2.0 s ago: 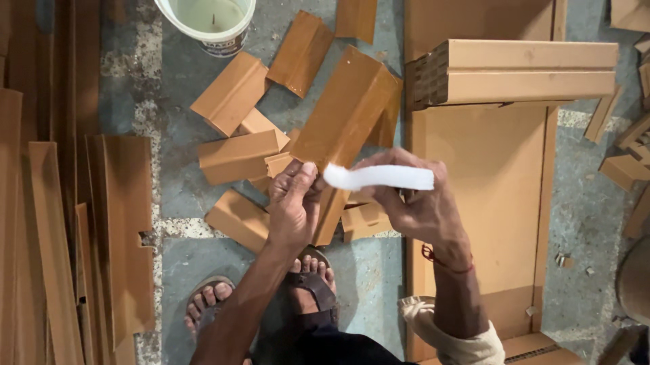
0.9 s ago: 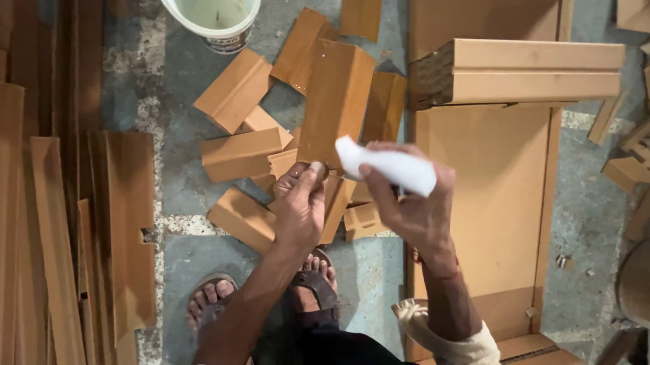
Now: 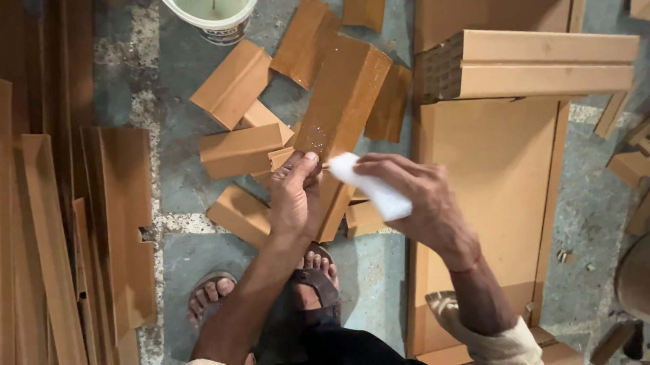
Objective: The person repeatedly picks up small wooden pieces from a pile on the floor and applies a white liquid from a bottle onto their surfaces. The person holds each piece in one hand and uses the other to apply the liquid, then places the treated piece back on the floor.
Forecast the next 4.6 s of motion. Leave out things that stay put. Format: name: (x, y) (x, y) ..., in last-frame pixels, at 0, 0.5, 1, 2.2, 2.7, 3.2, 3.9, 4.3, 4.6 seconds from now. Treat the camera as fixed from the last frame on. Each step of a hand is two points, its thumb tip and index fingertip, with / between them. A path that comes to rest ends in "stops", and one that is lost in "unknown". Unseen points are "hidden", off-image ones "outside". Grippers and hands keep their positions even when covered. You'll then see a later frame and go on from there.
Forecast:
white foam applicator strip: (371, 187) (401, 178) (406, 168) (420, 172) (373, 20) outside outside outside outside
short brown angled piece: (341, 101) (330, 111) outside stops
short brown angled piece: (334, 211) (334, 211) (334, 211) (341, 228) (274, 177) (135, 91) (155, 81) (163, 88) (154, 97)
white plastic bucket: (211, 13) (211, 13) (211, 13) (211, 13) (211, 13) outside outside outside outside
left hand: (311, 159)/(309, 162) (299, 147)/(300, 157) (325, 21)/(328, 8) (332, 196)/(335, 177) (261, 112)/(275, 114) (137, 100)/(171, 86) (153, 102)/(168, 94) (158, 98)/(179, 85) (140, 86)/(190, 73)
right hand: (376, 199)/(359, 170) (396, 185)/(387, 161) (403, 172)/(398, 153) (411, 173)/(414, 156) (374, 31)/outside outside outside outside outside

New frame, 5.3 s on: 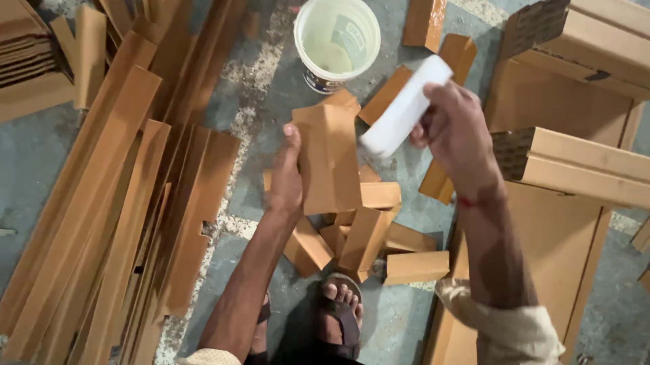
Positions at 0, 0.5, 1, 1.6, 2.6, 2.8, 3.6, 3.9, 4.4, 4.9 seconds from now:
white foam applicator strip: (406, 106) (450, 216) (549, 220) (509, 228) (461, 269) (455, 307) (494, 269) (463, 261) (499, 249) (504, 207)
short brown angled piece: (327, 159) (374, 199) (392, 225) (406, 237) (393, 222) (388, 216) (371, 204) (378, 206) (342, 165) (373, 158)
left hand: (287, 131)/(311, 135) (358, 167)/(365, 186) (381, 194)/(384, 208) (400, 208)/(411, 206) (375, 191)/(381, 202) (368, 183)/(378, 193) (345, 179)/(364, 171) (354, 177)/(370, 182) (301, 150)/(308, 150) (350, 196)/(359, 165)
right hand: (433, 88)/(418, 91) (432, 211)/(449, 191) (517, 203)/(532, 187) (486, 224)/(498, 208) (451, 278)/(437, 248) (448, 307)/(433, 284) (475, 262)/(464, 249) (458, 266)/(444, 244) (474, 249)/(477, 235) (487, 199)/(502, 183)

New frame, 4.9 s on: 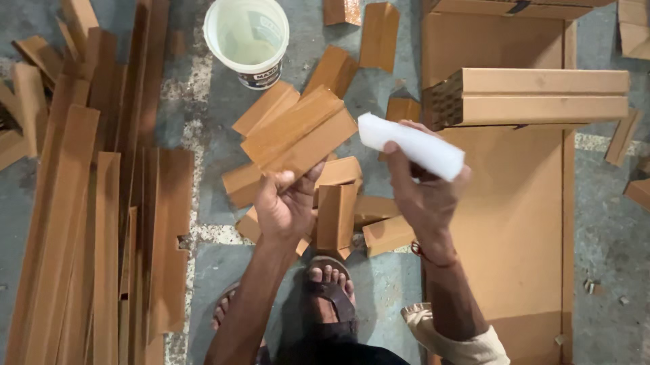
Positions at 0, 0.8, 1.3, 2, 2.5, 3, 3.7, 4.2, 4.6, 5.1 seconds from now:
white foam applicator strip: (410, 146) (379, 163) (375, 162) (386, 140) (228, 4) outside (265, 2) (324, 37) (323, 87) (379, 55)
short brown angled piece: (300, 135) (316, 134) (326, 122) (336, 126) (149, 118) (154, 102) (182, 87) (224, 81) (267, 91) (291, 96)
white plastic bucket: (247, 39) (247, 39) (247, 39) (247, 39) (225, 30) (234, 32) (226, 29) stops
left hand: (286, 176)/(290, 145) (289, 187)/(303, 151) (298, 176)/(306, 175) (296, 170)/(305, 158) (144, 175)/(144, 149) (132, 157)/(138, 130) (162, 147)/(168, 132) (210, 142)/(211, 122) (254, 150)/(255, 129) (269, 159)/(271, 141)
right hand: (393, 143)/(403, 124) (363, 160)/(370, 141) (357, 163)/(360, 143) (367, 147)/(373, 125) (228, 19)/(228, 1) (233, 8)/outside (261, 4)/(270, 14) (336, 30)/(337, 45) (315, 104)/(308, 83) (367, 64)/(375, 40)

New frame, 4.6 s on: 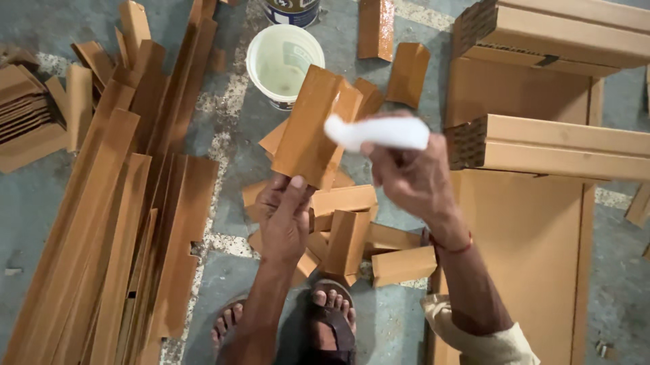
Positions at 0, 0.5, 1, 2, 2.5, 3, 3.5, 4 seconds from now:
white foam applicator strip: (377, 132) (435, 108) (389, 168) (463, 129) (401, 184) (434, 136) (431, 136) (440, 120)
short brown angled piece: (316, 127) (339, 135) (339, 133) (346, 144) (355, 146) (361, 153) (357, 152) (356, 151)
left hand: (296, 181)/(300, 160) (310, 191)/(313, 174) (309, 192)/(315, 165) (299, 189)/(309, 180) (311, 191)/(323, 191) (321, 199)/(334, 198) (317, 198)/(328, 212) (315, 198)/(332, 203)
right hand: (367, 146)/(362, 127) (422, 116)/(432, 95) (392, 174)/(380, 175) (450, 135)/(454, 116) (404, 187)/(393, 174) (442, 144)/(433, 121) (438, 142)/(432, 117) (428, 124)/(430, 113)

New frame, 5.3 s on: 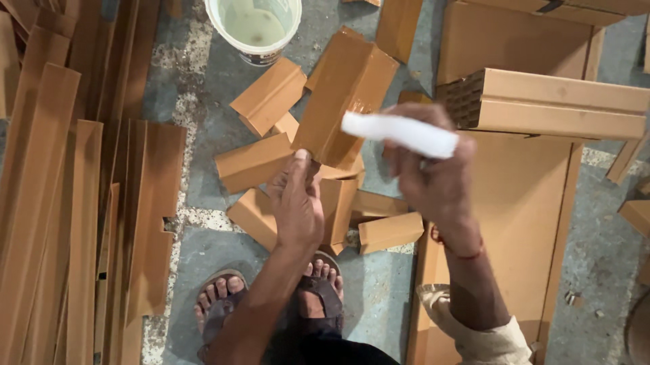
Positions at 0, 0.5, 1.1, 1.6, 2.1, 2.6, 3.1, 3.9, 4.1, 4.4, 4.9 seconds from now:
white foam applicator strip: (400, 132) (414, 122) (397, 137) (407, 120) (436, 192) (443, 193) (430, 183) outside outside outside outside
short brown angled piece: (344, 101) (342, 102) (339, 103) (337, 106) (356, 110) (369, 98) stops
short brown angled piece: (268, 96) (268, 96) (268, 96) (268, 96) (268, 96) (268, 96) (276, 91) (194, 133) (194, 127) (193, 127) (217, 131)
left hand: (298, 160)/(307, 166) (295, 157)/(302, 158) (295, 155)/(300, 161) (295, 162)/(301, 164) (326, 138)/(327, 154) (349, 123)/(349, 119) (266, 114)/(250, 113) (144, 128)/(174, 132) (148, 127)/(176, 112) (150, 127)/(181, 112) (179, 123)/(206, 110)
right hand: (399, 132)/(386, 117) (412, 125)/(405, 111) (398, 143)/(390, 122) (411, 123)/(402, 108) (431, 195)/(431, 183) (439, 194)/(439, 184) (424, 186)/(426, 173) outside unknown

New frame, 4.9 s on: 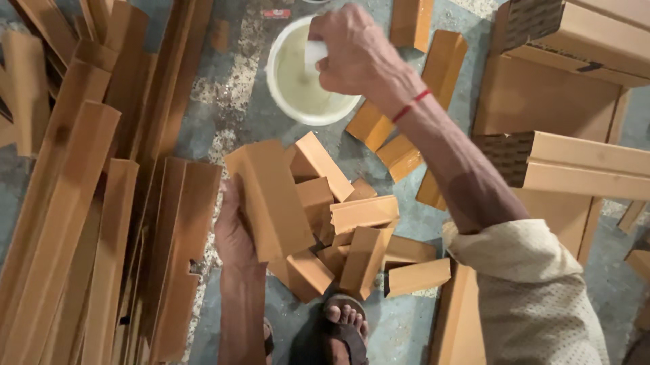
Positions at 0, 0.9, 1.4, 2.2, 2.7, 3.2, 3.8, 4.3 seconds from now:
white foam applicator strip: (316, 55) (369, 61) (403, 153) (515, 255) (490, 260) (438, 311) (474, 222) (431, 325)
short brown angled piece: (270, 200) (284, 197) (314, 208) (358, 257) (369, 273) (356, 262) (349, 258) (336, 244)
white plastic bucket: (313, 71) (323, 95) stops
left hand: (225, 182)/(250, 165) (234, 183)/(270, 160) (284, 185)/(304, 174) (331, 235)/(354, 221) (348, 245)/(361, 250) (330, 240)/(348, 234) (325, 235)/(343, 227) (304, 225)/(325, 229)
right hand: (327, 67)/(314, 42) (393, 44)/(384, 55) (429, 149)/(418, 134) (488, 256)/(484, 244) (466, 255)/(484, 245) (424, 305)/(424, 302) (461, 223)/(470, 222) (427, 324)/(424, 316)

